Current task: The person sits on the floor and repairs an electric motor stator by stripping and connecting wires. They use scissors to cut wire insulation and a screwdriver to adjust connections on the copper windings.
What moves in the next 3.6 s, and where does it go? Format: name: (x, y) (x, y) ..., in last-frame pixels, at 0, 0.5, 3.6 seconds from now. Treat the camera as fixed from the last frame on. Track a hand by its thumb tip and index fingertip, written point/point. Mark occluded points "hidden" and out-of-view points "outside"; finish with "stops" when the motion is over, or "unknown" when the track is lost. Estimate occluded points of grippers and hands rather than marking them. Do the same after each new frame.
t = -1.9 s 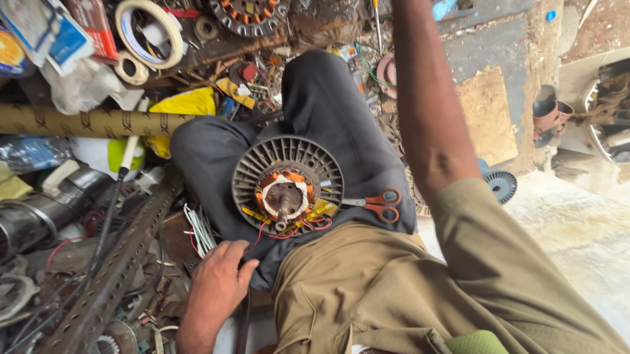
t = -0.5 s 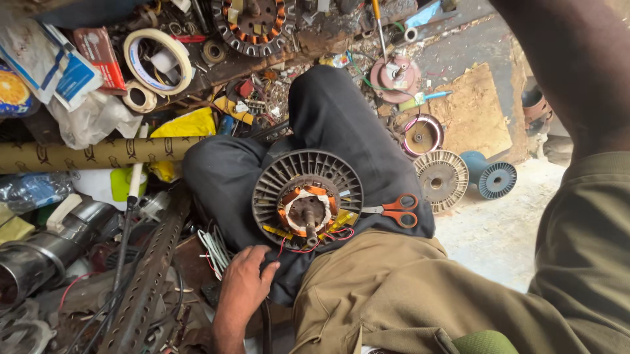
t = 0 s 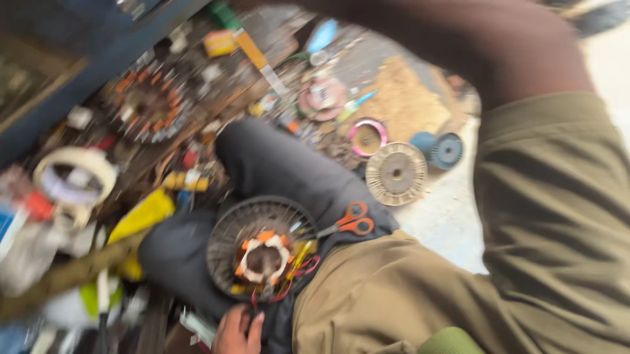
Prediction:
left hand: (263, 309)/(247, 299) (260, 288)/(247, 294) (199, 102)/(196, 105)

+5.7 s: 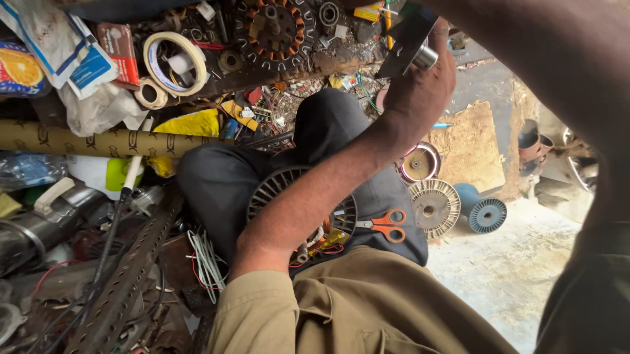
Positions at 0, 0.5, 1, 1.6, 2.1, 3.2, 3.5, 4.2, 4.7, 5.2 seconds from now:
orange-handled scissors: (384, 225) (384, 225) (383, 229) (382, 172) (357, 162) (345, 162) (339, 163) (336, 164) (397, 130) (422, 131)
long white insulation sleeve: hidden hidden hidden (371, 105) (377, 104) (347, 116) (336, 116) (323, 111) (359, 100) (386, 92)
left hand: (429, 47)/(423, 23) (423, 53)/(418, 10) unknown
right hand: (397, 53)/(384, 30) (418, 86)/(411, 39) (399, 260)/(391, 240) (391, 201)/(372, 156) (367, 191)/(345, 151) (352, 192)/(331, 153) (345, 191)/(322, 153) (342, 189)/(313, 155) (383, 143)/(377, 103) (400, 140)/(401, 95)

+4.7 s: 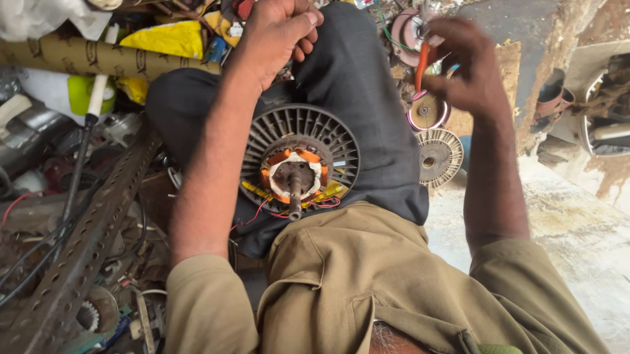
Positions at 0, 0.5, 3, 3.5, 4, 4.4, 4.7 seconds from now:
orange-handled scissors: (423, 57) (451, 67) (357, 97) (348, 99) (394, 105) (377, 190) (368, 206)
long white insulation sleeve: (377, 11) (412, 4) hidden hidden hidden hidden hidden
left hand: (323, 9)/(328, 15) outside/(419, 0) unknown
right hand: (400, 75)/(401, 17) (423, 71)/(432, 10) (329, 134)/(309, 110) (323, 150)/(297, 119) (378, 154)/(361, 101) (383, 214)/(380, 204) (360, 258)/(357, 241)

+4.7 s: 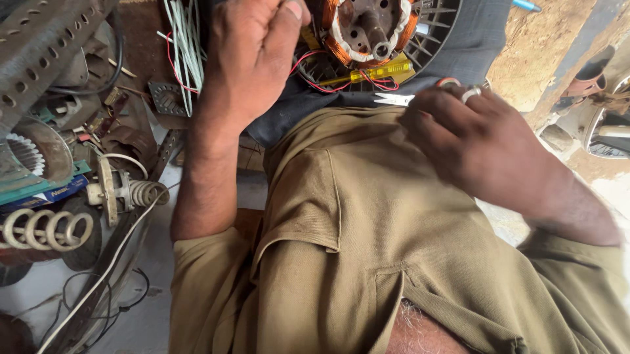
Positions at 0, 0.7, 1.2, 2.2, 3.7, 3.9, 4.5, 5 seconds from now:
copper-wound motor stator with shaft: (370, 22) (370, 22) (360, 61) (369, 45) (361, 34) (361, 35) (360, 32) (367, 34)
left hand: (292, 6)/(301, 26) (363, 121)/(369, 111) (348, 89)/(344, 75) (383, 86)/(405, 66) (379, 91)/(386, 76) (379, 90)/(386, 78) (377, 94)/(385, 74) (386, 84)/(385, 74)
right hand: (405, 148)/(409, 125) (407, 117)/(414, 110) (399, 70)/(402, 62) (411, 84)/(414, 93) (427, 66)/(433, 50) (421, 72)/(427, 56) (413, 81)/(419, 66) (410, 81)/(421, 68)

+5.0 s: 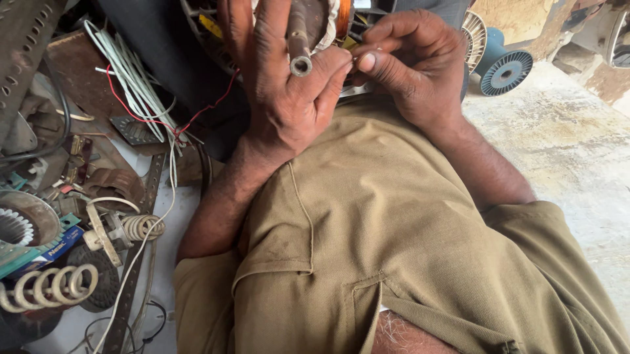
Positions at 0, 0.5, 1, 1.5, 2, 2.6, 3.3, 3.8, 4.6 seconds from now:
short white sleeve piece: (372, 51) (389, 48) (360, 58) (364, 61) (354, 37) (347, 43) stops
copper-wound motor stator with shaft: (306, 17) (310, 24) (311, 33) (315, 35) (320, 39) (329, 36) (321, 41) (319, 36) (291, 11)
left hand: (343, 65)/(337, 57) (345, 67)/(341, 52) (341, 64)/(341, 46) (357, 64)/(352, 56) (356, 56)/(344, 44) (338, 52)/(326, 19) (345, 53)/(331, 39) (345, 55)/(333, 35) (289, 52)/(278, 47)
right hand: (367, 57)/(376, 38) (374, 55)/(379, 46) (367, 59)/(371, 54) (363, 68)/(378, 60) (360, 48)/(368, 54) (365, 48)/(374, 46) (379, 56)/(376, 54) (381, 46)/(382, 54) (488, 342)/(465, 342)

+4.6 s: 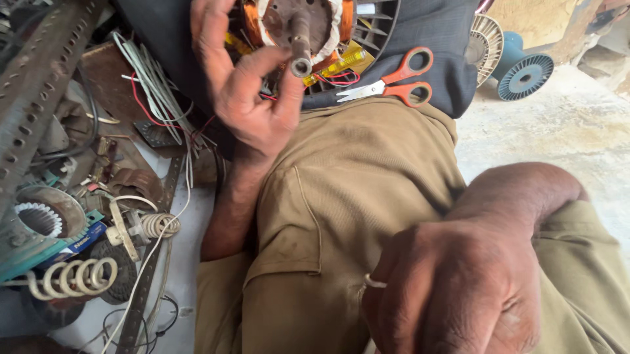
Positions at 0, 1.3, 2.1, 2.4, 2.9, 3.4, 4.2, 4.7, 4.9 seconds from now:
copper-wound motor stator with shaft: (298, 22) (301, 12) (303, 15) (302, 17) (304, 12) (310, 42) (315, 42) (319, 44) (321, 43)
left hand: (296, 60)/(285, 56) (344, 43)/(338, 35) (355, 56)/(349, 54) (341, 53)/(342, 32) (354, 39)/(358, 30) (324, 62)/(310, 20) (327, 68)/(336, 44) (333, 69)/(335, 37) (335, 67)/(316, 15)
right hand: outside (352, 58)/(355, 30) (352, 53)/(345, 31) (359, 38)/(362, 30) (390, 23)/(389, 15) (391, 28)/(385, 44) (387, 30)/(385, 40) (386, 31)/(384, 38) (380, 32)/(379, 39)

